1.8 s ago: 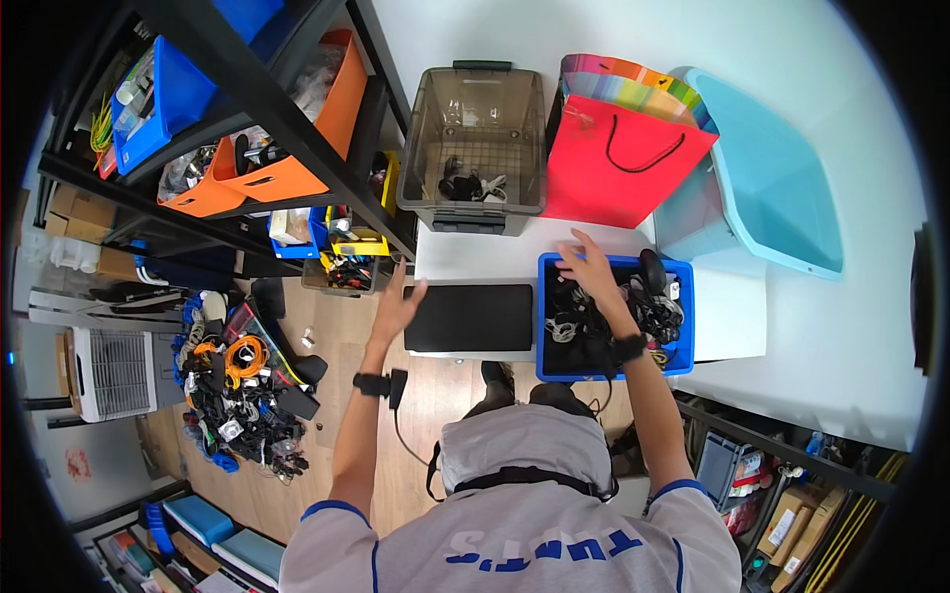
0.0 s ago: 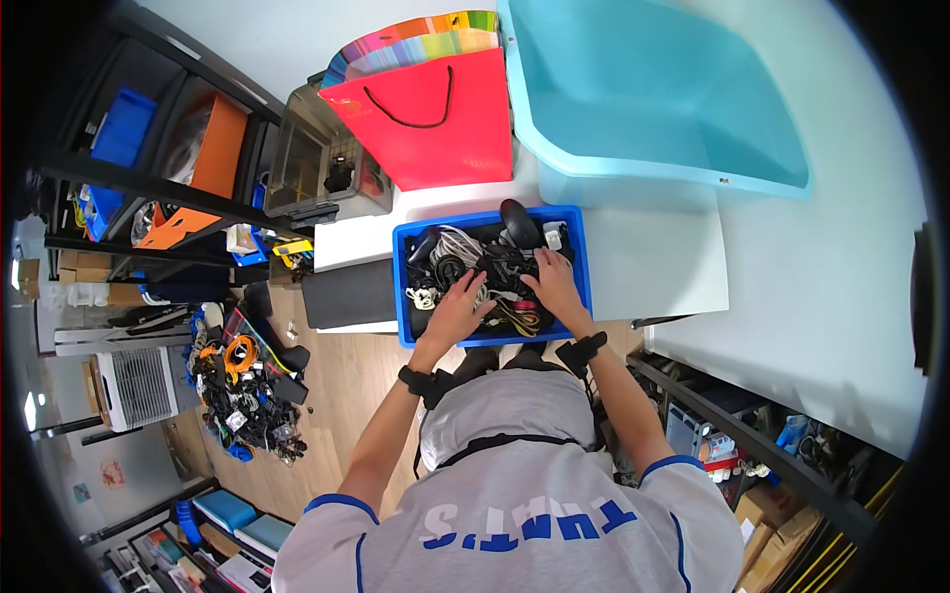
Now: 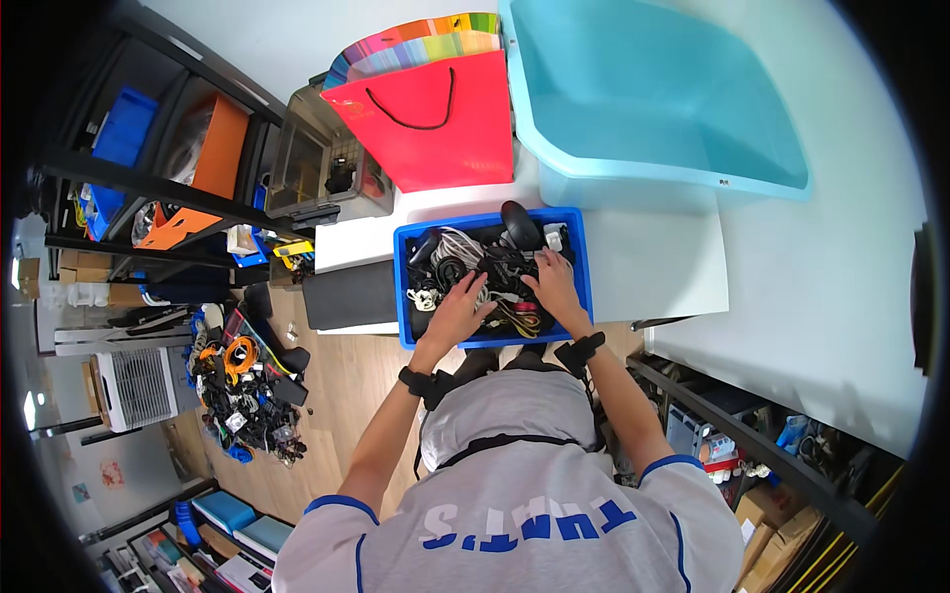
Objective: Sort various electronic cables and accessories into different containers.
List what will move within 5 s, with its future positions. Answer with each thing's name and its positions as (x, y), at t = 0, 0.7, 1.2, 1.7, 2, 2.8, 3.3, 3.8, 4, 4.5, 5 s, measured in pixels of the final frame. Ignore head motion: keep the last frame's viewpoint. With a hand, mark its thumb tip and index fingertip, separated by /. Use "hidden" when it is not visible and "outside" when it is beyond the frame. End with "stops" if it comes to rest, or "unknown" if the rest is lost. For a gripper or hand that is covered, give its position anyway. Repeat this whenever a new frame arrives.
bundled black power cable: (506, 267) (465, 250) (395, 297) (338, 258) (306, 170) (360, 165) (336, 178) hidden hidden hidden hidden
black computer mouse: (520, 225) (520, 225) (520, 225) (520, 225) (520, 225) (520, 225) (519, 225) (513, 216) (522, 221) (572, 235) (540, 256)
left hand: (493, 305)/(483, 273) (457, 291)/(456, 262) (414, 302)/(404, 256) (335, 265)/(344, 241) (312, 162)/(315, 162) (353, 163)/(347, 160) (358, 232)/(357, 217) (450, 307)/(448, 294) (484, 307)/(490, 301) (499, 246)/(535, 252) (548, 283)/(517, 244)
right hand: (525, 276)/(538, 254) (497, 272)/(514, 254) (434, 346)/(439, 300) (355, 325)/(366, 261) (369, 305)/(374, 264) (542, 322)/(561, 306) (520, 241)/(551, 213) (509, 235)/(530, 210) (517, 245)/(539, 210) (560, 262)/(580, 215) (537, 297)/(555, 247)

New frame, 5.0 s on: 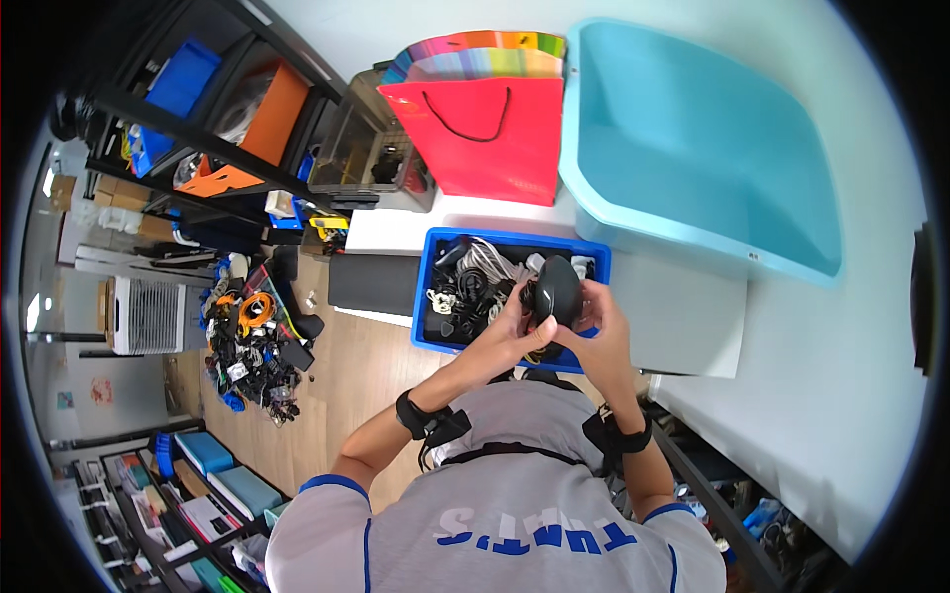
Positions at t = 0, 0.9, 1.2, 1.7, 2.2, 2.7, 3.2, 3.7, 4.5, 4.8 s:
black computer mouse: (555, 292) (351, 37) (449, 44) (452, 114) (435, 161) (432, 160) (441, 163) hidden hidden hidden
left hand: (556, 320)/(538, 273) (368, 51)/(366, 21) (459, 68)/(466, 35) (438, 137)/(466, 117) (421, 166)/(448, 160) (430, 153)/(440, 148) (430, 163)/(429, 172) (428, 104)/(443, 103) (334, 211)/(340, 211) (395, 258)/(399, 259)
right hand: (544, 330)/(573, 285) (474, 189)/(488, 159) (478, 113)/(496, 72) (473, 166)/(472, 156) (467, 165)/(468, 155) (463, 164)/(467, 156) (464, 158)/(467, 150) (473, 144)/(477, 138) (489, 132)/(495, 101) (521, 172)/(523, 155)

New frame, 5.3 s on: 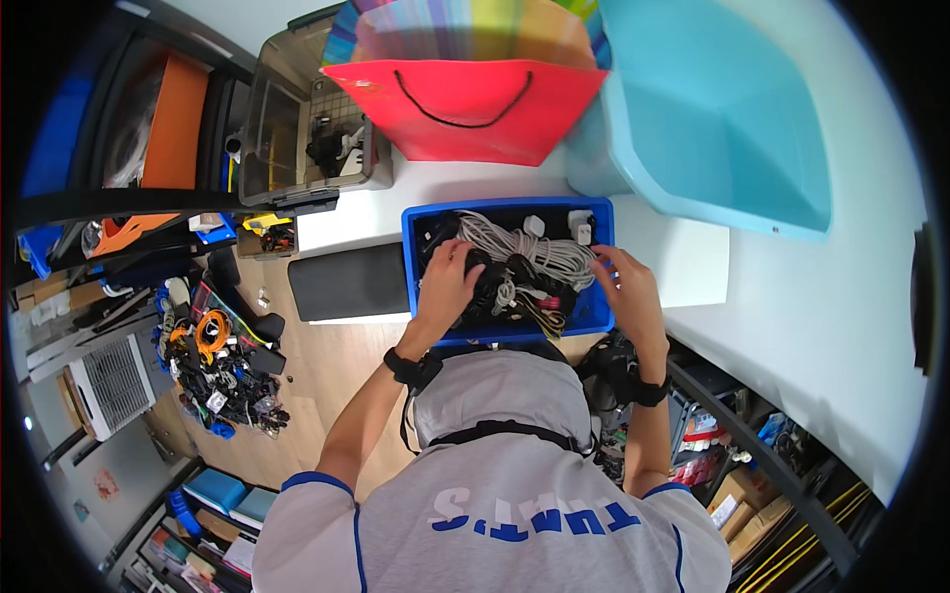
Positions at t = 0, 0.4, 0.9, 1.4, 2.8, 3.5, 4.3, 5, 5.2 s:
large coil of grey cable: (530, 249) (530, 249) (530, 249) (524, 245) (570, 261) (627, 311) (772, 284) (669, 83) (621, 101)
left hand: (476, 266)/(465, 241) (509, 256)/(512, 234) (477, 242)/(489, 229) (468, 252)/(482, 222) (492, 260)/(502, 240) (569, 347)/(554, 294) (537, 317)/(554, 279) (656, 220)/(638, 142) (653, 222)/(628, 137)
right hand: (594, 265)/(598, 251) (612, 303)/(618, 290) (619, 318)/(625, 304) (614, 330)/(620, 318) (553, 324)/(557, 275) (618, 361)/(620, 263) (789, 290)/(756, 232) (650, 88)/(630, 72) (623, 118)/(587, 98)

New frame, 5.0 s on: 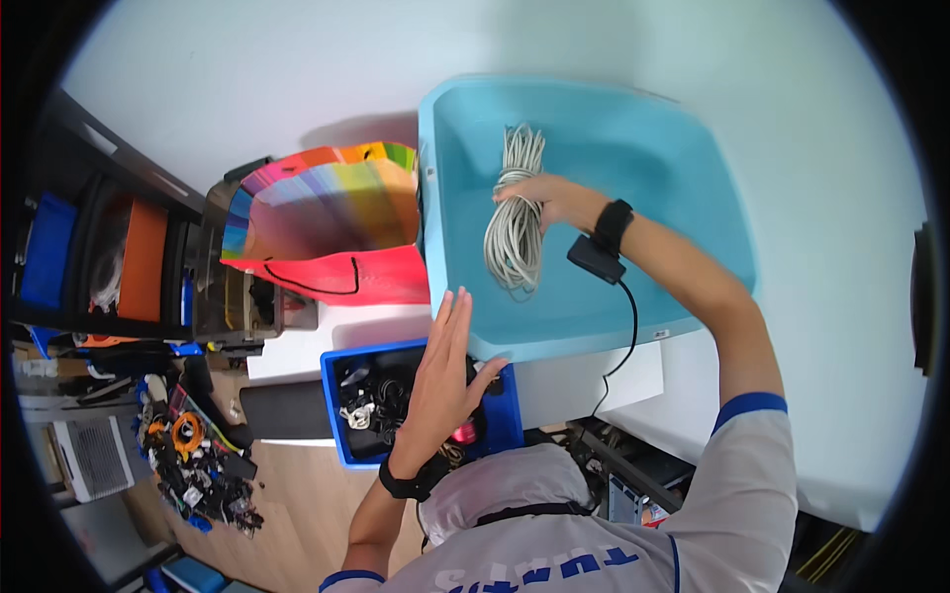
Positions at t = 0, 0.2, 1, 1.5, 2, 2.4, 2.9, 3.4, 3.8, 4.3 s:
large coil of grey cable: (517, 211) (493, 232) (479, 257) stops
yellow and black cable bundle: (453, 451) (453, 451) (453, 451) (453, 451) (453, 451) (452, 445) (452, 446) (479, 520) (446, 539) (397, 509)
left hand: (502, 362)/(466, 294) (500, 363)/(454, 292) (407, 387)/(365, 340) (346, 429)/(332, 412) (433, 451)/(438, 432) (436, 442)/(444, 428) (443, 444)/(439, 426) (461, 495)/(483, 473) (449, 516)/(444, 492) (383, 485)/(390, 460)
right hand: (511, 214)/(496, 200) (508, 243)/(470, 231) (512, 185)/(499, 161) (559, 400)/(577, 363) (539, 472)/(552, 450) (559, 476)/(572, 453) (564, 460)/(572, 437) (508, 490)/(498, 458) (469, 537)/(449, 476) (421, 508)/(405, 455)

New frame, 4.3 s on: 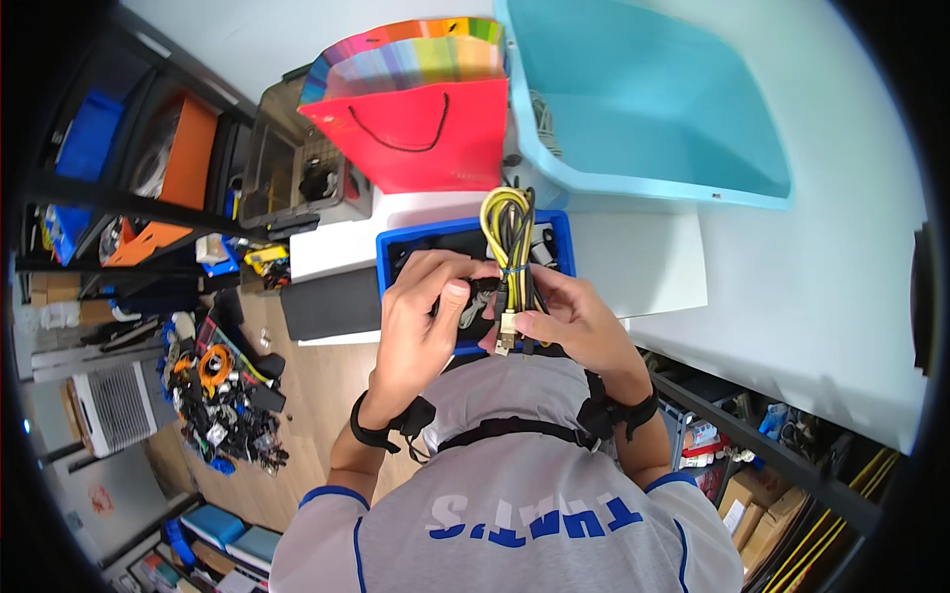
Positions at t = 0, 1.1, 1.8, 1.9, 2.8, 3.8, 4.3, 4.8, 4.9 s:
yellow and black cable bundle: (511, 267) (570, 126) (567, 152) stops
small red cylindrical speaker: (519, 316) (519, 316) (519, 316) (519, 316) (523, 315) (564, 328) (507, 299) (363, 68) (384, 67)
left hand: (477, 278)/(479, 268) (548, 213)/(558, 158) (538, 218)/(535, 155) (519, 226)/(510, 163) (428, 341)/(422, 322) (535, 313)/(550, 312) (501, 309)/(483, 284) (364, 81)/(345, 59) (385, 85)/(375, 54)
right hand: (513, 320)/(492, 269) (561, 152)/(577, 148) (578, 67)/(589, 67) (596, 56)/(603, 57) (529, 333)/(531, 301) (585, 337)/(576, 328) (551, 311)/(547, 296) (436, 177)/(434, 124) (429, 137)/(425, 90)

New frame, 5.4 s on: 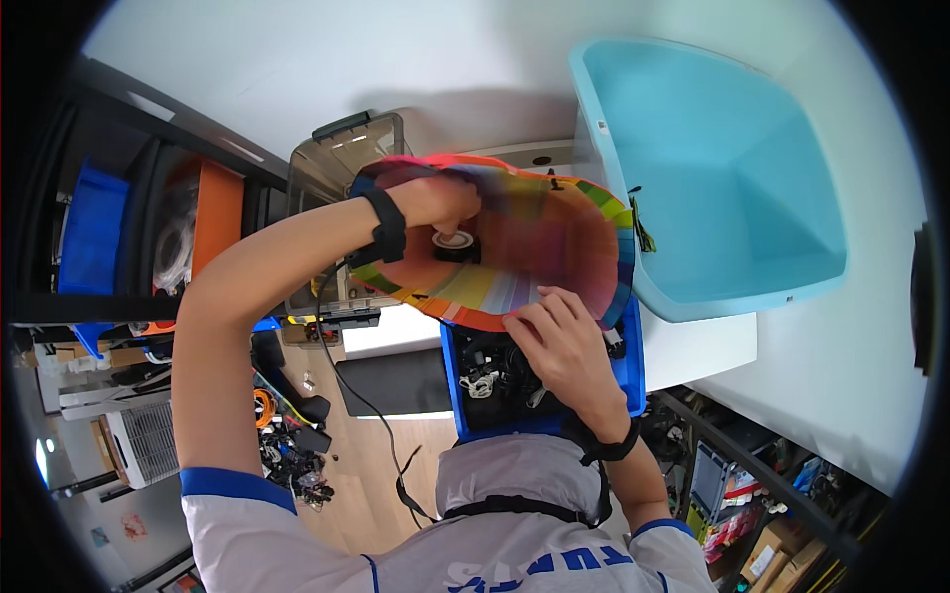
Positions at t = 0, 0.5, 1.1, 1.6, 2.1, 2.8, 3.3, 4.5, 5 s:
small red cylindrical speaker: (453, 240) (473, 251) (502, 267) hidden hidden hidden hidden hidden hidden
black computer mouse: (478, 344) (478, 344) (478, 344) (478, 344) (478, 344) (467, 320) (467, 325) (471, 470) (518, 266)
red gift bag with striped lining: (497, 245) (492, 246) (489, 256) (494, 226) (490, 239) stops
left hand: (447, 238)/(450, 216) (501, 267)/(496, 253) (511, 247)/(501, 218) (373, 304)/(363, 248) (484, 368)/(469, 350) (477, 331)/(458, 314) (481, 342)/(456, 316) (484, 497)/(451, 428) (413, 297)/(400, 257)
right hand: (523, 340)/(520, 322) (530, 340)/(531, 320) (555, 345)/(550, 322) (559, 306)/(544, 282) (640, 393)/(641, 388) (680, 426)/(682, 419) (680, 425)/(681, 417) (477, 492)/(471, 399) (488, 302)/(550, 193)

